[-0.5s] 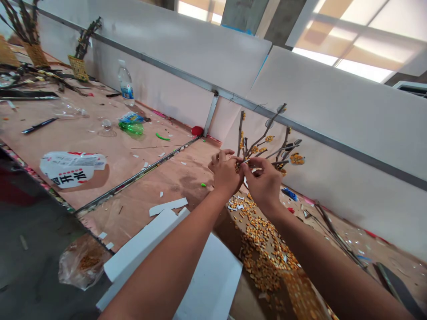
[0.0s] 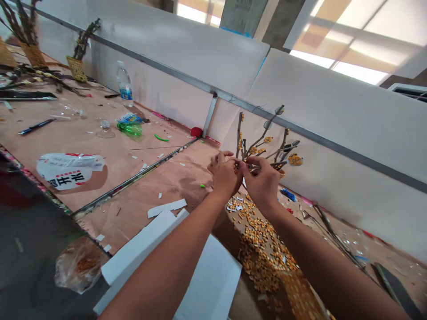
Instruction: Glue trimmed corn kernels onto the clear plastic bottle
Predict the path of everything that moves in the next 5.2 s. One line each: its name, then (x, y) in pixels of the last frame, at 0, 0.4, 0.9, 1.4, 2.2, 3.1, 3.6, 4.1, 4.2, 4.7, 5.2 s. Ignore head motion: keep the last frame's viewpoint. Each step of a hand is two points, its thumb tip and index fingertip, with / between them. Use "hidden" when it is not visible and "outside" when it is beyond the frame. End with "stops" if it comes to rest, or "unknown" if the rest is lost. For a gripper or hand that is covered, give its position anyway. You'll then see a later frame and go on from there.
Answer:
left hand: (242, 163)/(242, 164) (242, 163)/(242, 164) (241, 164)/(242, 164) (242, 165)/(242, 165) (239, 166)/(241, 163) (239, 166)/(240, 160) (233, 170)/(234, 158) (236, 169)/(235, 158) (236, 169)/(236, 158) (237, 167)/(239, 161) (238, 166)/(238, 161)
right hand: (243, 162)/(246, 159) (242, 162)/(245, 160) (242, 163)/(246, 158) (245, 162)/(246, 157) (246, 162)/(244, 158) (246, 162)/(245, 155) (245, 162)/(244, 153) (246, 162)/(247, 151) stops

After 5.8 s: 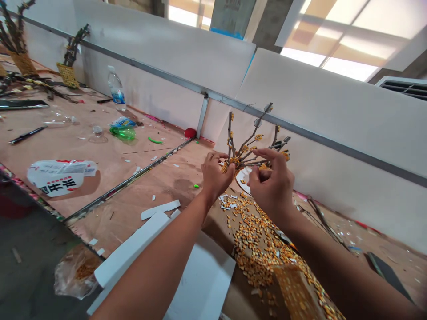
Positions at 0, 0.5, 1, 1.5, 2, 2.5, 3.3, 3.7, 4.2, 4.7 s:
yellow utility knife: (284, 237) (284, 237) (284, 237) (279, 231) (290, 224) (293, 225) (295, 226) (294, 228) (288, 240) (286, 239)
left hand: (231, 164)/(229, 158) (224, 163)/(220, 160) (281, 228)/(285, 229) (268, 227)/(265, 230) (268, 225)/(263, 226) (273, 232)/(272, 232) (272, 227)/(272, 229) (275, 230)/(278, 231) (295, 242)/(294, 238) (298, 243)/(293, 238)
right hand: (254, 168)/(256, 152) (367, 204)/(363, 211) (368, 260)/(363, 264) (305, 245)/(307, 249) (304, 229)/(302, 231) (308, 230)/(303, 233) (311, 231)/(308, 237) (310, 234)/(309, 241) (307, 246)/(307, 256) (306, 251)/(307, 253)

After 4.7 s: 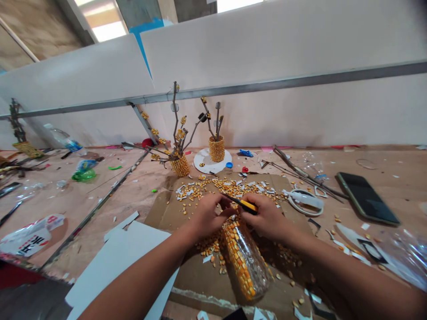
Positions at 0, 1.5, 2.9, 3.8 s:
yellow utility knife: (245, 204) (252, 197) stops
left hand: (232, 209)/(230, 207) (158, 157)/(154, 156) (157, 157)/(153, 156) (155, 153)/(149, 153)
right hand: (242, 213)/(243, 214) (243, 202)/(250, 209) (244, 200)/(252, 208) (245, 200)/(252, 207)

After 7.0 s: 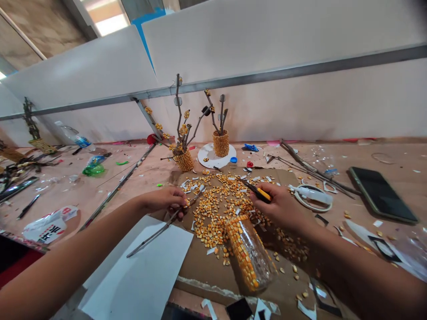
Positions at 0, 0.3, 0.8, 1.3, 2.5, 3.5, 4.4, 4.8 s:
yellow utility knife: (260, 192) (260, 193) (260, 194) (261, 192) (260, 194) (262, 201) (266, 195) (271, 192)
long thin twig with glued kernels: (173, 218) (175, 222) (165, 235) (173, 225) (151, 202) (142, 210) stops
left hand: (190, 206)/(184, 207) (187, 211)/(190, 199) (189, 221)/(190, 202) (180, 215)/(183, 201) (151, 201)/(151, 192) (190, 203)/(192, 201) (251, 201)/(250, 201) (161, 198)/(163, 197)

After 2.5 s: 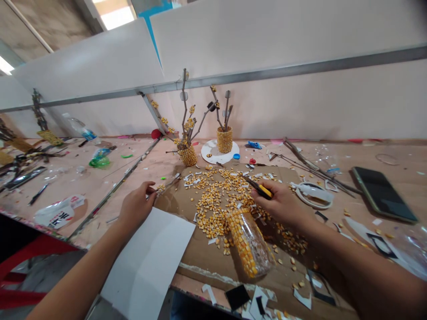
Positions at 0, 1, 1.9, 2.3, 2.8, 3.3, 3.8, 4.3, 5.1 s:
yellow utility knife: (262, 188) (263, 194) (268, 188) (272, 185) (275, 184) (274, 185) stops
long thin twig with glued kernels: (155, 193) (147, 199) (147, 199) (147, 199) (159, 186) (159, 180) (163, 181) stops
left hand: (155, 193)/(154, 184) (194, 193)/(196, 192) (252, 194)/(251, 194) (166, 189)/(167, 189) (155, 187)/(156, 190) (155, 183)/(156, 179) (162, 186)/(161, 189) (160, 186)/(162, 185) unknown
right hand: (251, 193)/(258, 200) (252, 198)/(257, 203) (251, 192)/(256, 197) (256, 189)/(260, 195) stops

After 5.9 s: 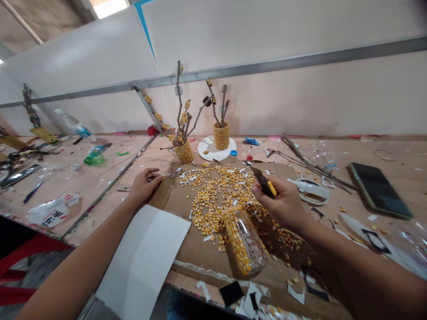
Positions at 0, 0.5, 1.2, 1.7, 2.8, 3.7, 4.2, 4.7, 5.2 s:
yellow utility knife: (266, 185) (267, 185) (266, 185) (265, 188) (255, 195) (254, 200) (268, 182) (262, 211) (262, 214)
corn kernel: hidden hidden hidden hidden (232, 193) (230, 197) (230, 207) (241, 205) hidden
left hand: (164, 177)/(160, 171) (164, 177)/(160, 170) (165, 178)/(160, 169) (150, 163)/(150, 169) (236, 189)/(234, 193) (239, 192)/(232, 199) (238, 199)/(232, 204) (246, 208)/(242, 211) (225, 221)/(237, 205)
right hand: (252, 189)/(257, 196) (253, 189)/(257, 195) (253, 188)/(257, 195) (251, 192)/(256, 198) (248, 199)/(256, 203) (246, 202)/(255, 207) (255, 185)/(264, 196) (242, 212)/(239, 211) (248, 219)/(249, 225)

